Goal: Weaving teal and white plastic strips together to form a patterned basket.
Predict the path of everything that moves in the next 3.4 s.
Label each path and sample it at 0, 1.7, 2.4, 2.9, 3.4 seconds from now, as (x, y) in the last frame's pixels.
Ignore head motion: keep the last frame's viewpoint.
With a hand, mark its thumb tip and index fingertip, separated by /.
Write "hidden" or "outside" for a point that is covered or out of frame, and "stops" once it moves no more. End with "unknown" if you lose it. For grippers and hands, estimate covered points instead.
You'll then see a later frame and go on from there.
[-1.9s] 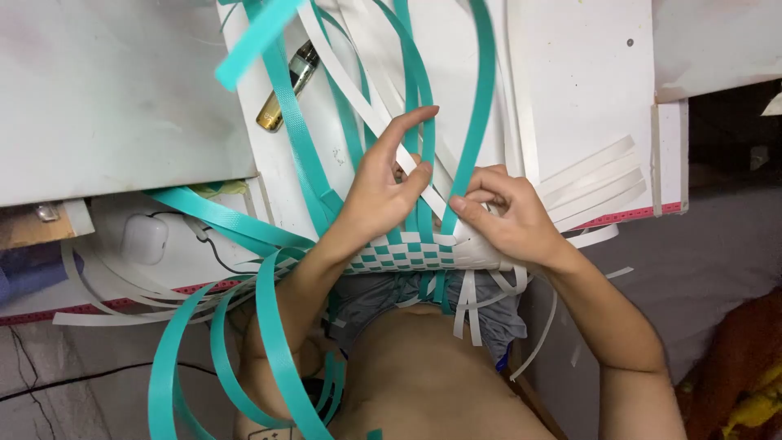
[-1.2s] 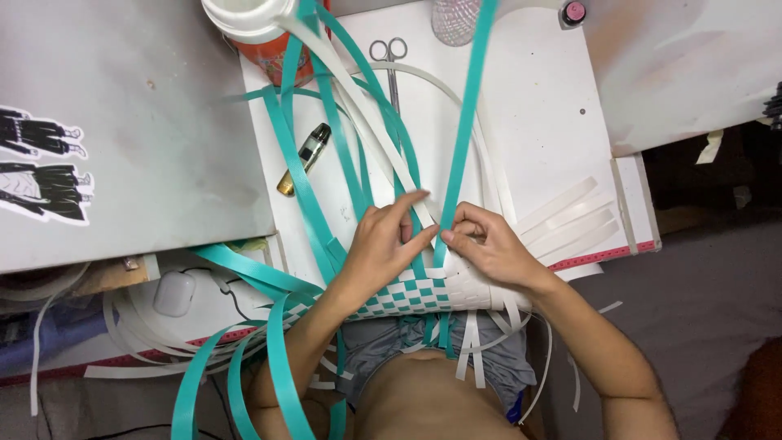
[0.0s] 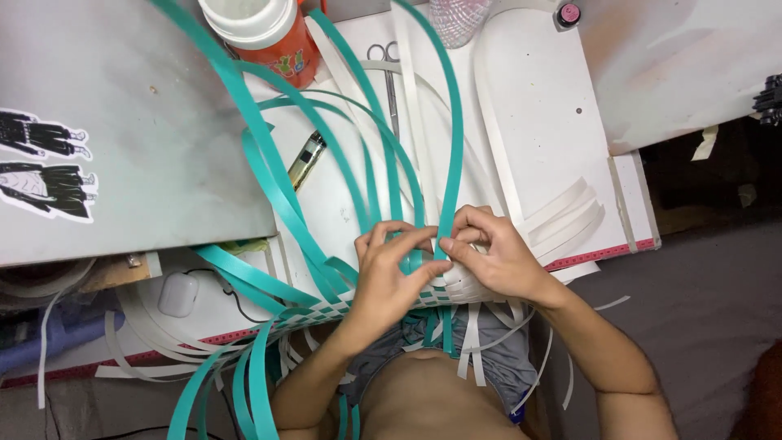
teal and white woven strip basket: (428, 293) (420, 278) stops
left hand: (450, 265)/(438, 230) (446, 244)/(442, 235) (443, 229)/(431, 226) stops
right hand: (445, 240)/(453, 245) (442, 224)/(450, 221) unknown

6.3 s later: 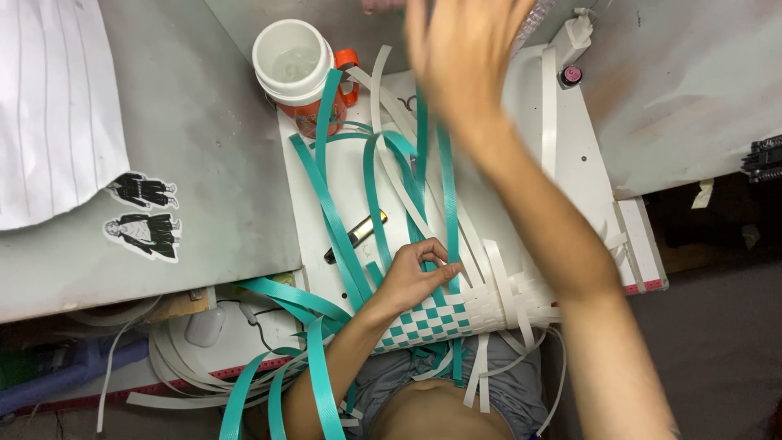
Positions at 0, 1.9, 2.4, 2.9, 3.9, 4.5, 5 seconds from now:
gold and black vape pen: (357, 236) hidden hidden hidden (575, 313) (529, 292) outside

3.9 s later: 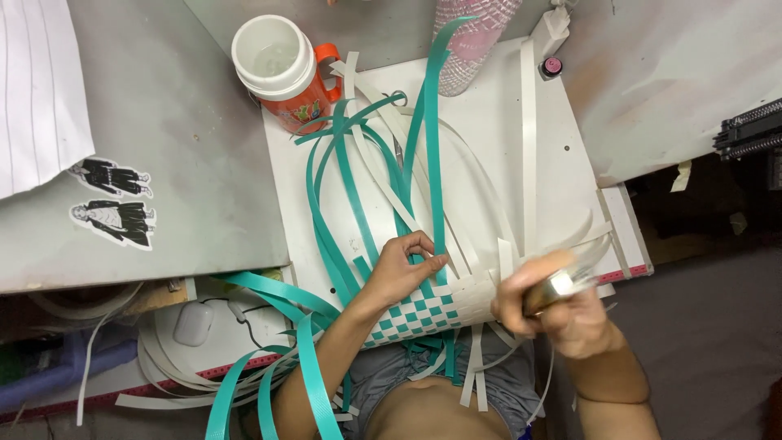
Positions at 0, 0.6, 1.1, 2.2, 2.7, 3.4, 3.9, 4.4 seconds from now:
teal and white woven strip basket: (434, 309) (435, 310) (435, 309) (436, 306) (437, 309) (439, 304) (435, 307) (455, 323)
gold and black vape pen: (556, 288) (512, 272) (540, 408) (596, 423) (588, 424) (544, 193) (529, 199) (529, 199)
left hand: (447, 258)/(437, 255) (448, 260)/(439, 257) (449, 258)/(433, 262) (449, 257)/(435, 259) (449, 258)/(433, 262) (448, 259)/(431, 265) (449, 266)/(440, 263) (490, 290)/(486, 280)
right hand: (552, 306)/(502, 278) (514, 324)/(494, 272) (558, 406)/(491, 384) (561, 424)/(618, 406) (569, 428)/(625, 407) (533, 199)/(544, 184) (457, 289)/(454, 278) (487, 277)/(488, 274)

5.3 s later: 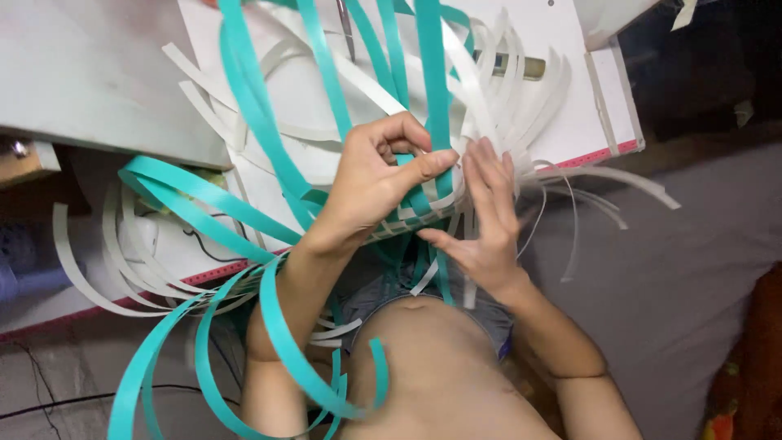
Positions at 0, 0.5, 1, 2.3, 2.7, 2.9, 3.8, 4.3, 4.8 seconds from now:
teal and white woven strip basket: (422, 202) (490, 297) (669, 82) (397, 126) (400, 129) (406, 133) (429, 157) (417, 158) (405, 146)
left hand: (454, 155)/(438, 147) (516, 218)/(465, 208) (483, 325)/(464, 287) (346, 225)/(348, 225) (364, 210)/(347, 210) (371, 205)/(356, 195) (378, 215)/(355, 131) (376, 209)/(365, 200) (378, 215)/(362, 201)
right hand: (412, 227)/(468, 159) (553, 276)/(565, 152) outside (373, 239)/(374, 193) (392, 228)/(406, 178) (402, 224)/(421, 177) unknown

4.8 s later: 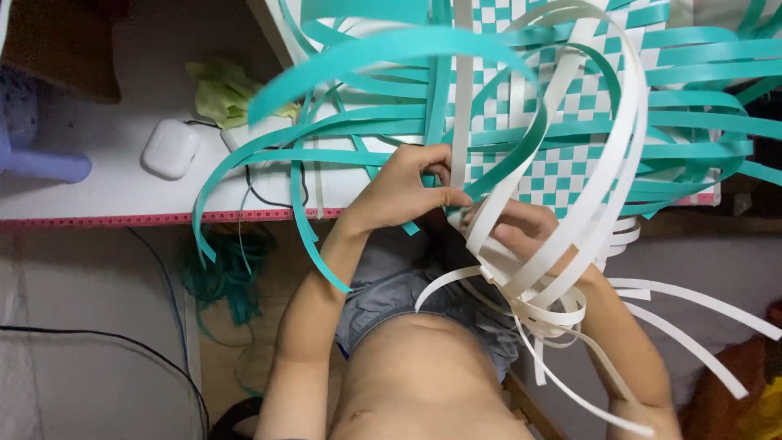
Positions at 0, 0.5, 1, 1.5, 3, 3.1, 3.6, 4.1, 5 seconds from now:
teal and white woven strip basket: (538, 141) (531, 128) (534, 127) (545, 125) (541, 123) (543, 124) (543, 124) (541, 127) (554, 122)
left hand: (478, 207)/(459, 187) (475, 192)/(454, 177) (470, 184)/(457, 170) (464, 176)/(447, 170) (470, 172)/(461, 159) (446, 152)/(455, 145) (384, 193)/(410, 192) (398, 209)/(398, 200) (402, 185)/(404, 173)
right hand: (485, 227)/(469, 222) (496, 215)/(485, 209) (478, 218)/(478, 205) (453, 217)/(458, 216) (455, 192)/(459, 208) (458, 185)/(464, 210) (460, 180)/(470, 212) (465, 191)/(471, 221) (459, 189)/(469, 212)

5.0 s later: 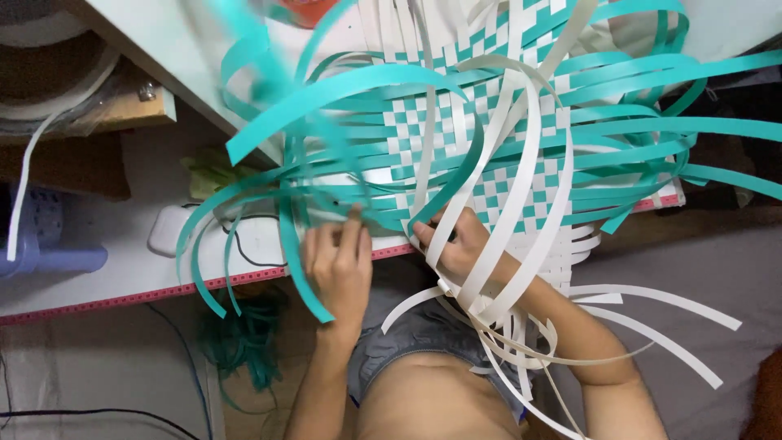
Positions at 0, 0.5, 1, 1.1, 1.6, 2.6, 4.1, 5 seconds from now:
teal and white woven strip basket: (483, 153) (480, 155) (481, 160) (477, 162) (477, 156) (470, 159) (465, 152) (463, 152)
left hand: (363, 228)/(362, 218) (386, 228)/(391, 228) (395, 225)/(400, 214) (400, 227)/(396, 214) (409, 219)/(405, 205) (414, 214)/(406, 203) (415, 215)/(410, 210) (414, 216)/(408, 212)
right hand: (417, 224)/(431, 242) (414, 223)/(430, 240) (413, 228)/(429, 249) (414, 229)/(430, 250) (414, 225)/(417, 240) (412, 253)/(416, 243) (406, 223)/(422, 212) (446, 201)/(446, 196)

